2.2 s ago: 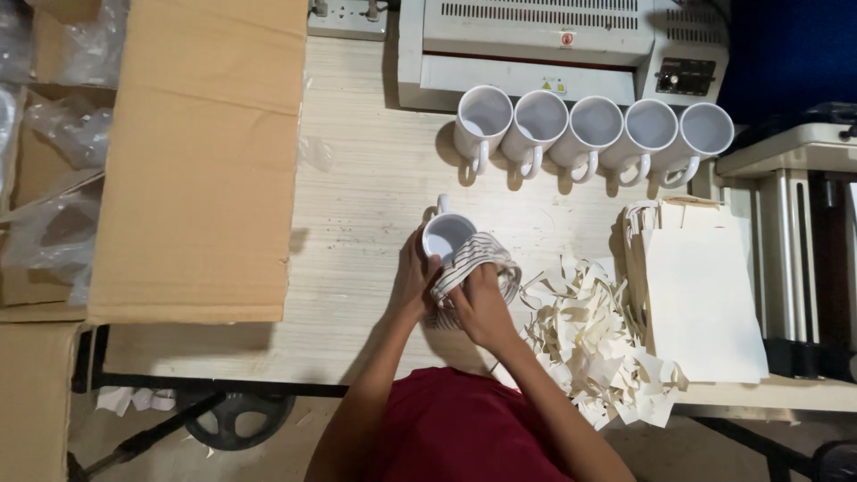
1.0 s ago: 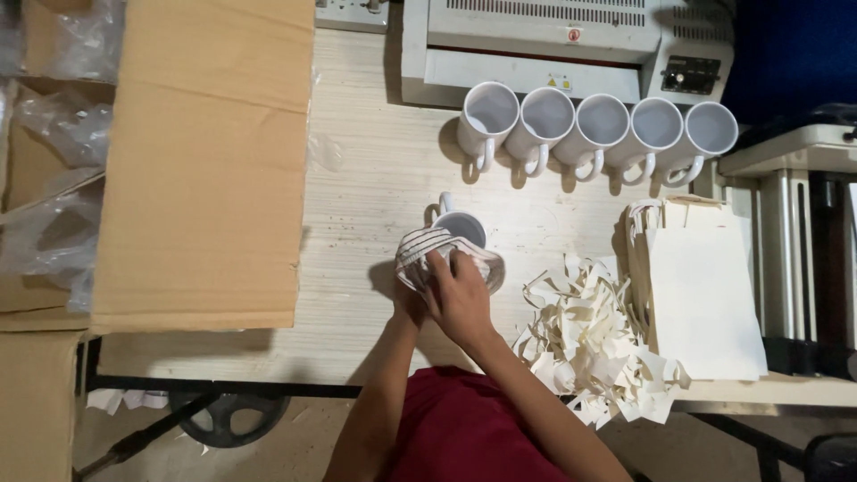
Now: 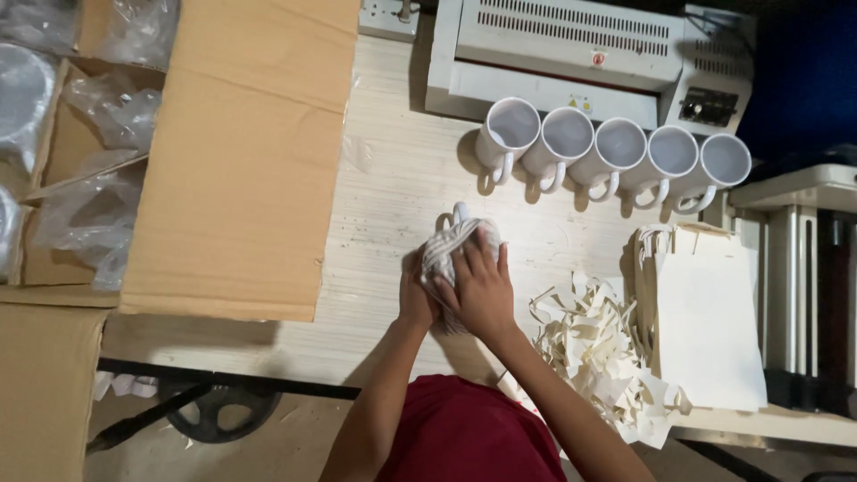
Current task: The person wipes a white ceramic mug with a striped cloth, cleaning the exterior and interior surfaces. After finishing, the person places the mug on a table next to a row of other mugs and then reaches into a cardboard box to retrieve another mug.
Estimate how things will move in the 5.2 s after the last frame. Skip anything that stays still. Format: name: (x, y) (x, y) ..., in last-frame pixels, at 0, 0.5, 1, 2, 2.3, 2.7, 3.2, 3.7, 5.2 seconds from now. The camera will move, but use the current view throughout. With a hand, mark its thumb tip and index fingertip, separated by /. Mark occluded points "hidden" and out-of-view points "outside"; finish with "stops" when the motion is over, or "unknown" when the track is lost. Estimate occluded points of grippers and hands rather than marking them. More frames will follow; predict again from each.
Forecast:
white ceramic mug: (458, 249) (464, 247) (428, 215) (451, 206) (445, 209) (444, 172) (428, 138) (430, 131) (447, 132)
striped cloth: (455, 257) (476, 297) (470, 296) (473, 299) (473, 300) (472, 298) (474, 299) (482, 301) (492, 302)
left hand: (448, 269)/(439, 243) (477, 274)/(439, 222) (461, 226)/(404, 202) (436, 237)/(435, 148) (434, 229)/(442, 174) (457, 201)/(423, 158) (461, 155)/(415, 146) (465, 150)/(419, 141) (461, 180)/(437, 160)
right hand: (437, 280)/(457, 247) (480, 334)/(471, 314) (476, 330)/(472, 311) (479, 333)/(473, 314) (478, 332)/(470, 315) (478, 333)/(469, 314) (479, 334)/(471, 317) (481, 335)/(472, 318) (488, 318)/(504, 291)

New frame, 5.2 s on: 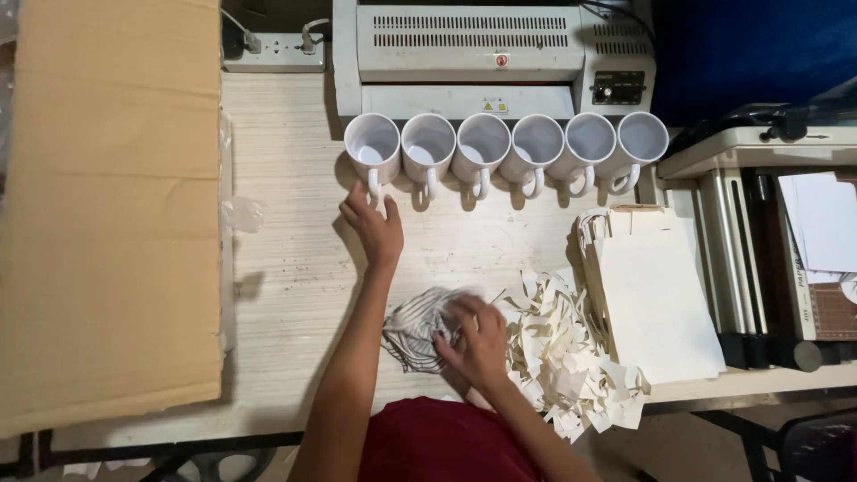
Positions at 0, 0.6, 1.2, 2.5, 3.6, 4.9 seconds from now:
white ceramic mug: (372, 147) (382, 127) stops
striped cloth: (427, 328) (432, 337) (393, 320) stops
left hand: (389, 199)/(360, 182) (396, 341)/(362, 312) (182, 449)/(194, 378) outside outside outside
right hand: (439, 337)/(449, 306) (455, 336)/(468, 296) (460, 323)/(476, 286) (469, 287)/(474, 255) (450, 290)/(451, 257) (386, 258)/(390, 216)

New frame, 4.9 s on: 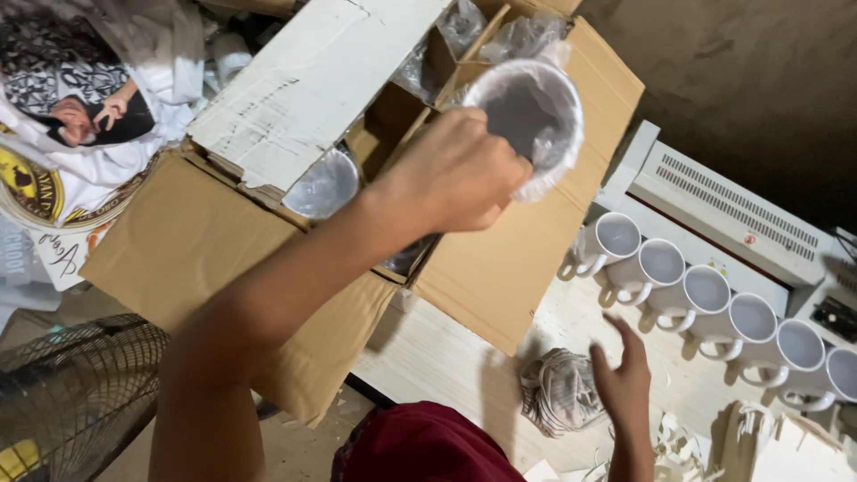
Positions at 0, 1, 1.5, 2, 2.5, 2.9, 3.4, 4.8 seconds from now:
striped cloth: (561, 390) (586, 394) (610, 438) (659, 443) stops
white mug in clear plastic wrap: (522, 126) (680, 327) (655, 328) (564, 343) (564, 344) (567, 346) (561, 347) (561, 351)
left hand: (494, 182)/(494, 181) (650, 358)/(657, 352) (661, 370)/(653, 361) (564, 370)/(564, 367) (563, 367)/(559, 367) (587, 395)/(598, 370) (559, 355)/(551, 351) (563, 386)/(556, 325)
right hand: (594, 347)/(611, 318) (556, 365)/(587, 352) (593, 416)/(608, 404) (600, 379)/(597, 367) (609, 373)/(588, 362) (617, 372)/(616, 360) (609, 380)/(609, 376) (611, 373)/(616, 366)

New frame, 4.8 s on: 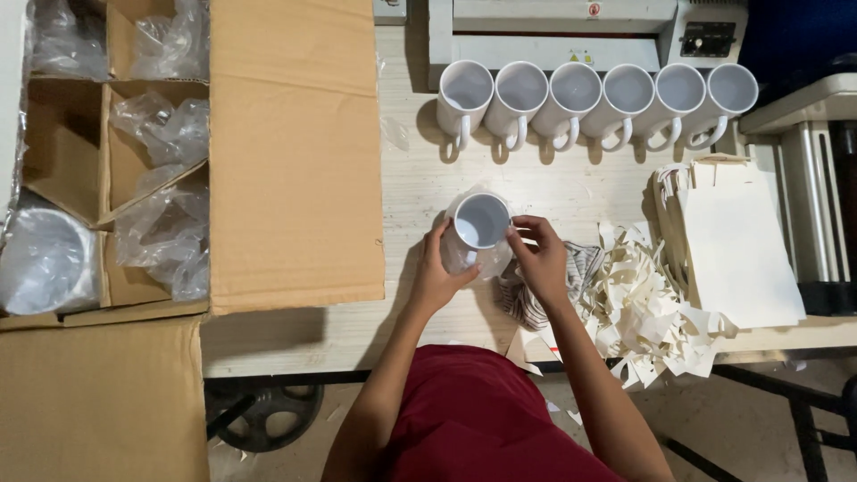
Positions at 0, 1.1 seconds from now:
left hand: (482, 267)/(446, 216) (469, 281)/(435, 233)
right hand: (513, 229)/(517, 220) (499, 255)/(505, 235)

